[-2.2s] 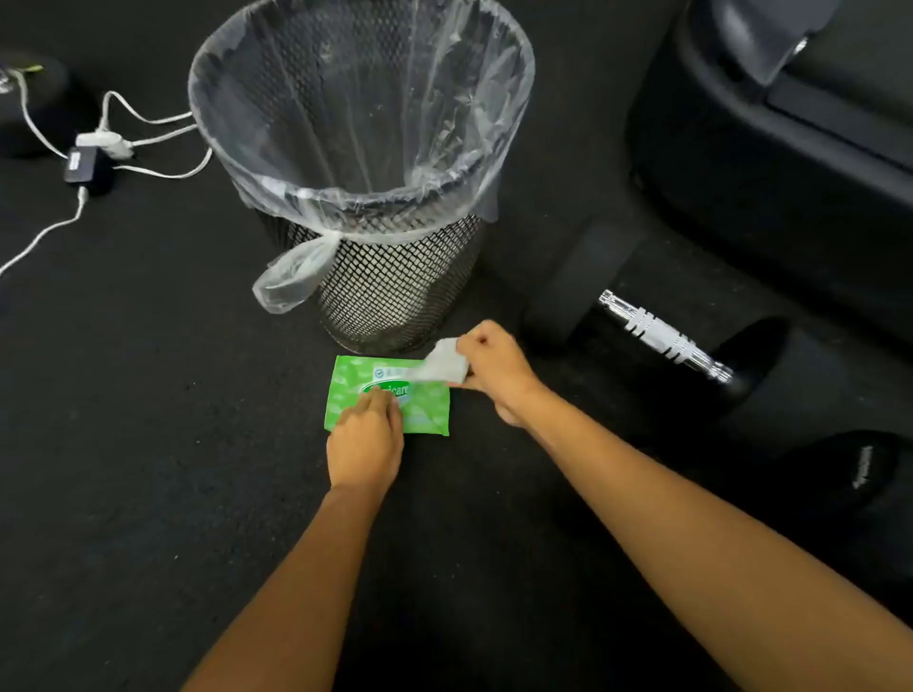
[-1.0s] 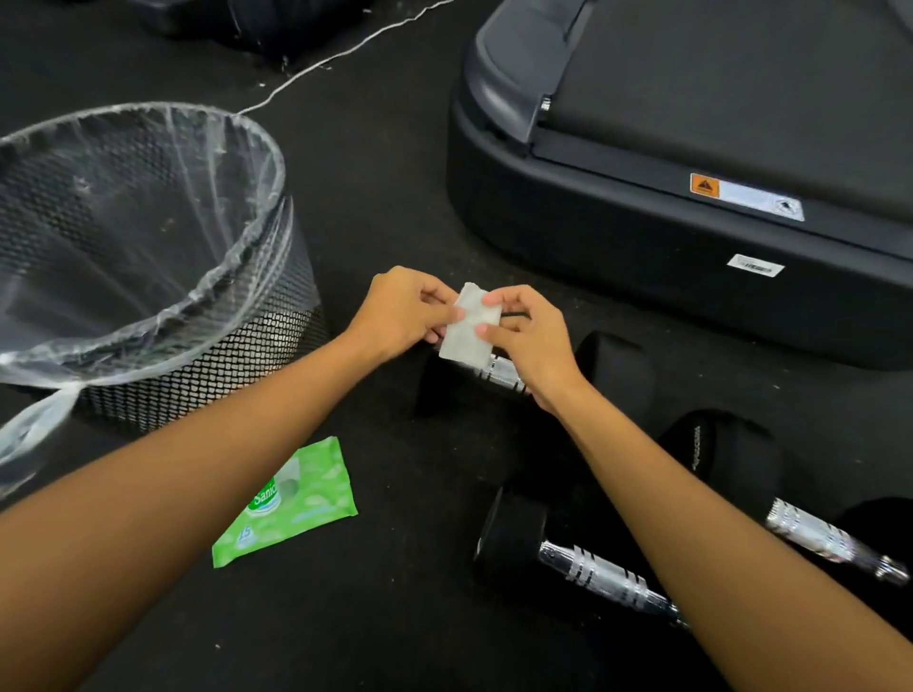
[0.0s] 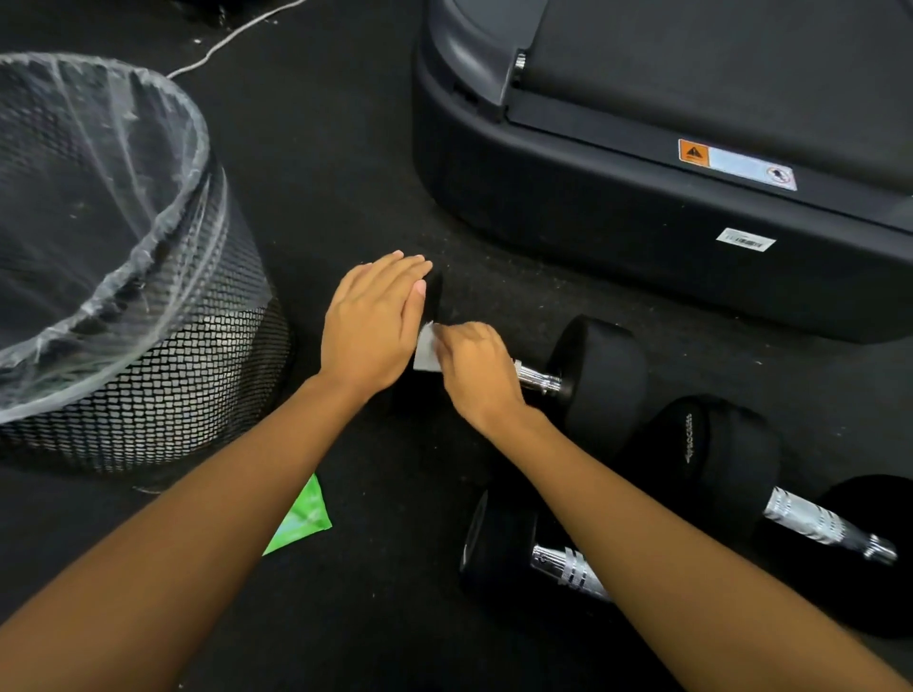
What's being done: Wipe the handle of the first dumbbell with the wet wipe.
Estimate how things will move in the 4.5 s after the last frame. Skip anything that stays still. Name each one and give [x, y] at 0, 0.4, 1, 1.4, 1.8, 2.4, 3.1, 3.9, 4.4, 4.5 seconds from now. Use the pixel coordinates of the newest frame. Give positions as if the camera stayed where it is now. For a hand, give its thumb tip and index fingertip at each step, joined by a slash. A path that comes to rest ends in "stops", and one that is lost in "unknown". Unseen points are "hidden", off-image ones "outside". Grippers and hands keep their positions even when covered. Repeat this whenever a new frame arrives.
white wet wipe: [429, 348] [436, 344] [460, 357] [454, 354] [439, 348] [430, 346] [450, 352] [455, 348] [448, 345] [443, 343]
right hand: [440, 345]/[437, 339] [438, 329]/[440, 344] [462, 365]/[468, 330] [454, 355]/[461, 322] [446, 347]/[441, 321] [431, 351]/[433, 322] [450, 351]/[457, 328] [455, 343]/[460, 331] [454, 342]/[454, 338] [450, 339]/[450, 342]

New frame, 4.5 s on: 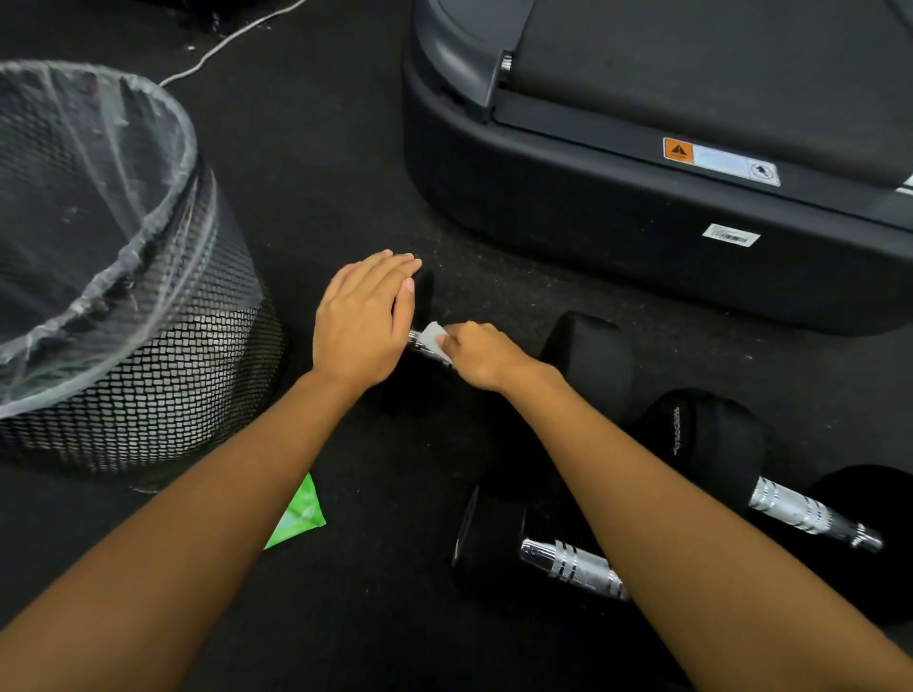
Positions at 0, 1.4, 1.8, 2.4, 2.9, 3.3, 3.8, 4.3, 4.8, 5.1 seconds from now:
white wet wipe: [434, 341] [443, 344] [454, 350] [423, 346] [452, 355] [441, 351] [430, 350] [421, 345] stops
right hand: [440, 337]/[441, 340] [448, 328]/[451, 342] [449, 340]/[447, 337] [432, 366]/[432, 338] [458, 355]/[458, 332] [447, 337]/[447, 332] [438, 342]/[437, 328] [432, 328]/[429, 330] [437, 325]/[436, 335] [433, 324]/[435, 338]

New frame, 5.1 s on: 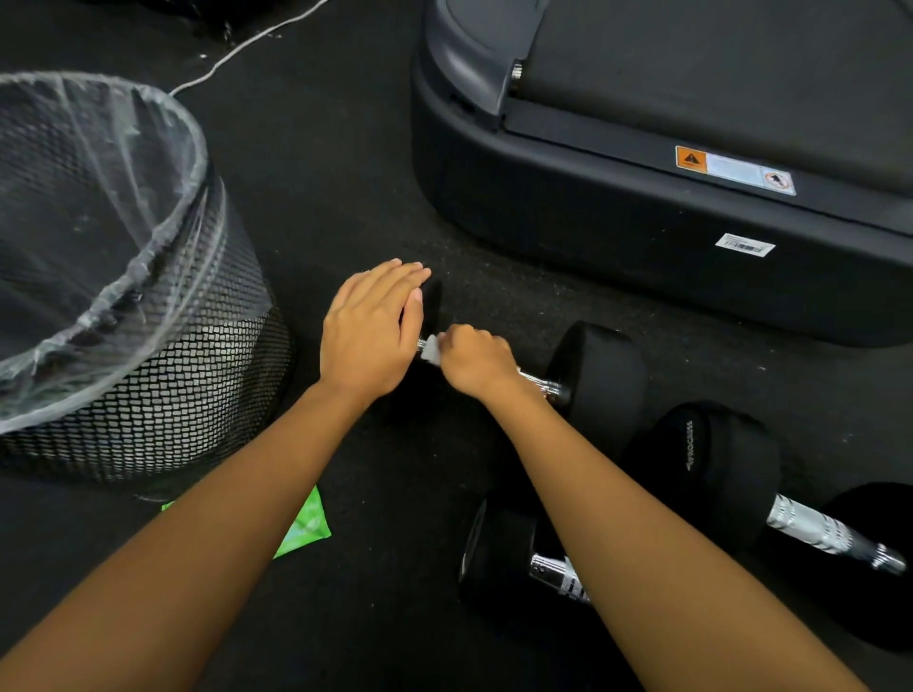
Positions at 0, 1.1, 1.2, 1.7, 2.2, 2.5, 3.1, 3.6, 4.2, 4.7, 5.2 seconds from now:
white wet wipe: [432, 350] [428, 354] [431, 355] [436, 358] [433, 356] [431, 352] [444, 359] [452, 360] [456, 348] [444, 358] [456, 357]
right hand: [440, 334]/[442, 347] [429, 364]/[433, 324] [437, 371]/[439, 335] [439, 353]/[448, 329] [440, 366]/[439, 332] [426, 342]/[436, 335] [447, 370]/[447, 334] [445, 360]/[453, 339] [449, 343]/[459, 346] [450, 350]/[451, 329] [465, 349]/[464, 339]

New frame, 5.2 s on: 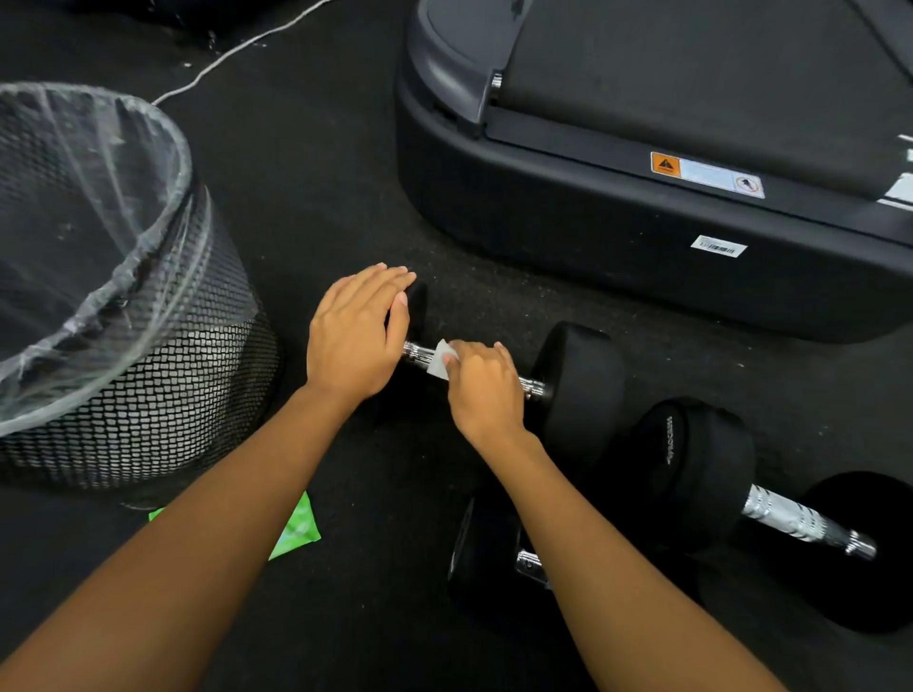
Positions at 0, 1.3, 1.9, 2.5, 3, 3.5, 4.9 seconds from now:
white wet wipe: [442, 360] [434, 362] [434, 355] [418, 350] [418, 352] [416, 347] [416, 356]
right hand: [450, 351]/[450, 342] [437, 382]/[442, 345] [438, 335]/[449, 345] [426, 342]/[434, 340] [427, 345]/[432, 343] [419, 336]/[426, 352] [420, 364]/[423, 329]

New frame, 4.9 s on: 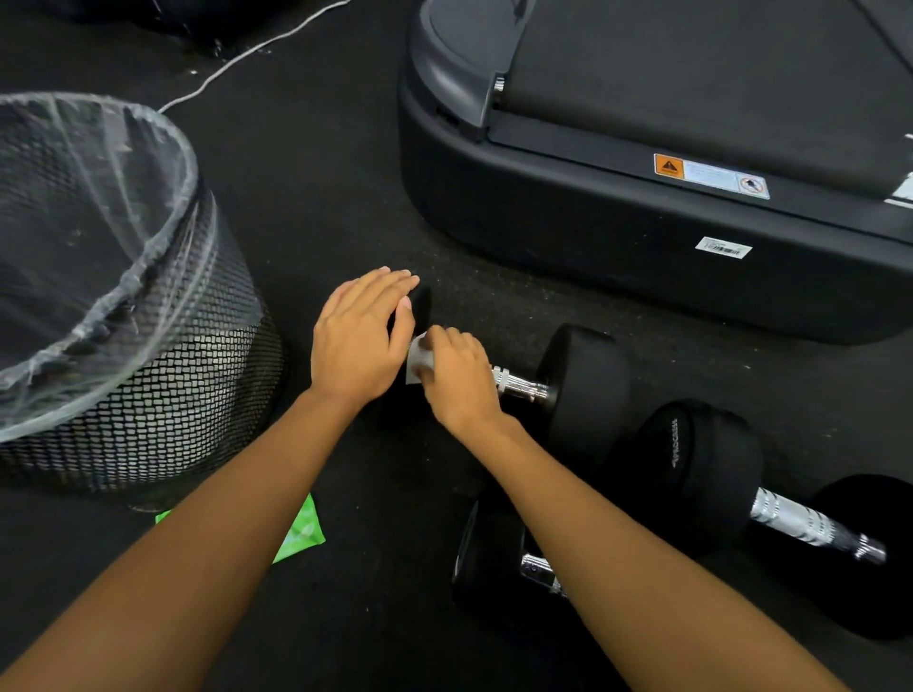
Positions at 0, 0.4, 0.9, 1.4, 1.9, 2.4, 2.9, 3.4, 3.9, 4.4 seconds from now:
white wet wipe: [419, 360] [436, 368] [446, 362] [449, 365] [439, 356] [436, 364] [420, 360] [423, 361] [458, 370] [491, 386]
left hand: [403, 297]/[410, 274] [403, 297]/[410, 274] [402, 297]/[410, 274] [403, 298]/[410, 274] [403, 298]/[411, 275] [402, 298]/[409, 274] [401, 298]/[409, 273] [404, 295]/[410, 273] [408, 300]/[412, 277] [473, 376]/[493, 345]
right hand: [424, 367]/[426, 332] [446, 395]/[444, 362] [452, 353]/[456, 342] [454, 350]/[454, 340] [442, 342]/[443, 350] [439, 378]/[439, 337] [441, 388]/[431, 355] [437, 380]/[430, 350] [469, 381]/[466, 344] [531, 315]/[518, 299]

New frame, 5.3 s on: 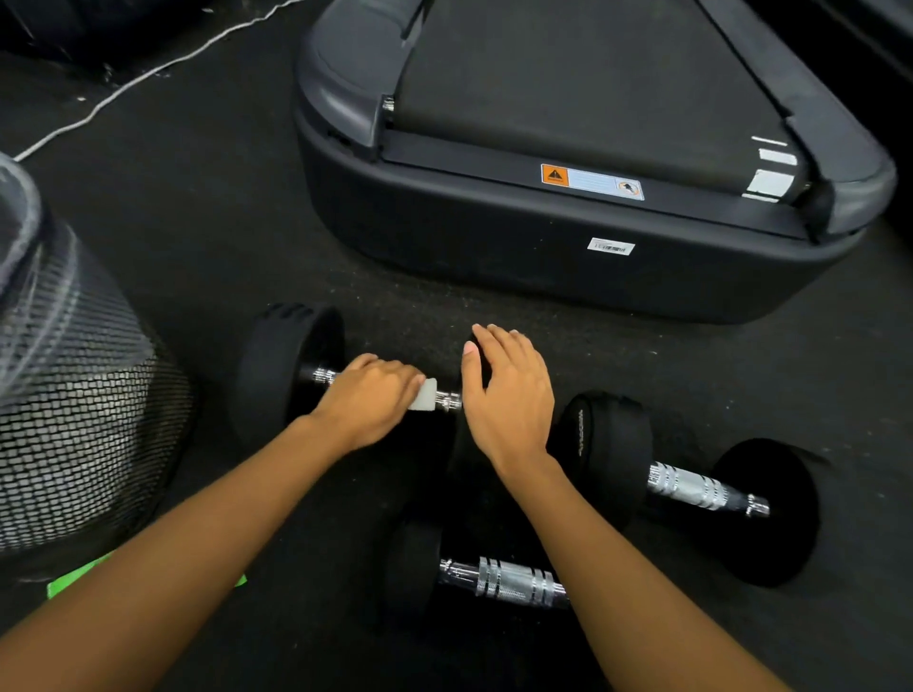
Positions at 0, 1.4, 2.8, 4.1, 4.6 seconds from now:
white wet wipe: [424, 394] [437, 399] [439, 389] [447, 405] [448, 399]
left hand: [418, 373]/[418, 376] [419, 420]/[428, 392] [432, 371]/[424, 387] [446, 403]/[457, 370] [444, 385]/[450, 379]

